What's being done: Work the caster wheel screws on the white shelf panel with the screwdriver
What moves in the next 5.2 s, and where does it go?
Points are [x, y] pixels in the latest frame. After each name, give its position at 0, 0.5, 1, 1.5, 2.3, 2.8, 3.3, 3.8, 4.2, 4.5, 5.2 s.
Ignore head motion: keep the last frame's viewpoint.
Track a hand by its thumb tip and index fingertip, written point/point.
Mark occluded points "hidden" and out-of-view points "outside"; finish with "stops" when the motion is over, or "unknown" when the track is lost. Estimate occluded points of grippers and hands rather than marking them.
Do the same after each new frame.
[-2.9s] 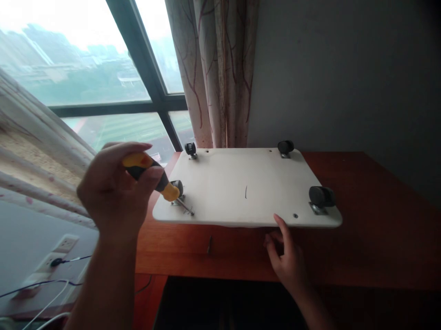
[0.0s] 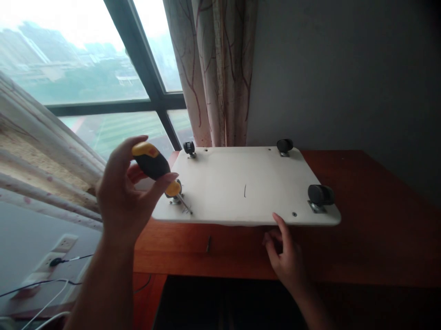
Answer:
yellow and black screwdriver: hidden [167, 171] [164, 171] [169, 166] [158, 171] [157, 170] [136, 150] [157, 123] [172, 115] [179, 115] [187, 112]
metal screw: [208, 244] [208, 244] [208, 244] [208, 244] [208, 244] [208, 244] [206, 184] [205, 152] [203, 148] stops
right hand: [267, 237]/[272, 215] [268, 234]/[272, 216] [270, 230]/[272, 215] [276, 225]/[274, 214] [273, 229]/[273, 215] [251, 244]/[244, 233] [214, 257]/[205, 264] [208, 152]/[207, 153] [200, 143]/[203, 146] [207, 148]/[207, 145] [310, 167]/[311, 164]

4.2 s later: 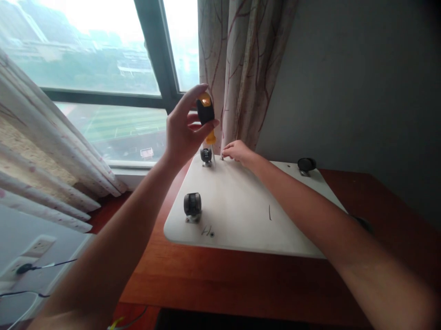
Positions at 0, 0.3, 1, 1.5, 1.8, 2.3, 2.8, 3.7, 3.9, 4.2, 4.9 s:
yellow and black screwdriver: [207, 121] [213, 122] [218, 118] [218, 118] [220, 120] [224, 123] [239, 128] [223, 118] [217, 116] [217, 119] [225, 121]
left hand: [215, 125]/[207, 89] [221, 124]/[213, 94] [224, 119]/[217, 93] [223, 120]/[218, 94] [224, 122]/[220, 95] [230, 124]/[228, 98] [245, 135]/[249, 112] [227, 120]/[227, 95] [221, 117]/[222, 92] [220, 110]/[218, 95] [229, 112]/[229, 97]
right hand: [219, 151]/[222, 154] [228, 157]/[227, 155] [337, 191]/[337, 188] [336, 194]/[332, 190] stops

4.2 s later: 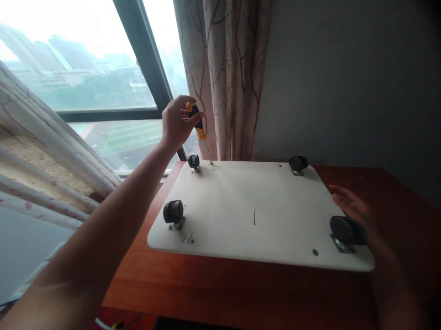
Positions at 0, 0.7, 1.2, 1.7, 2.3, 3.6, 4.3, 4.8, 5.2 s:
yellow and black screwdriver: [198, 126] [205, 128] [204, 128] [204, 127] [205, 128] stops
left hand: [200, 117]/[195, 103] [208, 118]/[206, 104] [208, 121]/[206, 105] [204, 119]/[206, 104] [207, 117]/[207, 107] [210, 121]/[210, 107] [209, 118]/[210, 109] [209, 117]/[209, 106] [211, 117]/[206, 111]

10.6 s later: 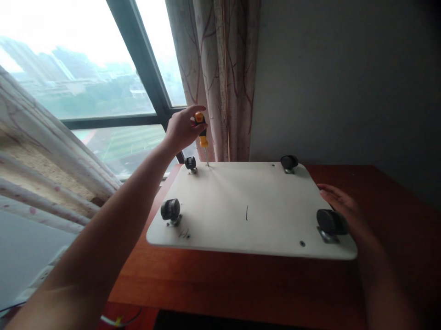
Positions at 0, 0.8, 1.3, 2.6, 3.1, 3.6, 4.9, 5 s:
yellow and black screwdriver: [203, 133] [200, 135] [200, 134] [193, 137] outside outside [278, 301] [272, 296]
left hand: [205, 127]/[205, 111] [201, 130]/[205, 121] [204, 128]/[206, 117] [197, 137]/[184, 116] outside unknown
right hand: [319, 192]/[317, 187] [319, 192]/[317, 188] [320, 193]/[317, 188] [385, 206]/[377, 197] outside/[256, 301] outside/[290, 310] [286, 295]/[278, 283] [281, 291]/[273, 279]

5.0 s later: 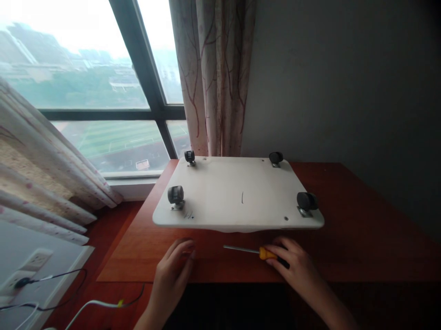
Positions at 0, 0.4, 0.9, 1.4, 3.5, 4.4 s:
white shelf panel with caster wheels: [240, 192] [240, 192] [240, 192] [240, 192] [246, 181] [240, 185]
left hand: [192, 254]/[196, 247] [194, 254]/[198, 247] [190, 252]/[194, 246] [186, 247]/[190, 242] [169, 180]/[173, 171] [178, 191]/[185, 181]
right hand: [269, 256]/[263, 249] [266, 255]/[260, 249] [269, 254]/[262, 243] [274, 253]/[267, 243] [315, 178]/[307, 169] [298, 186]/[288, 175]

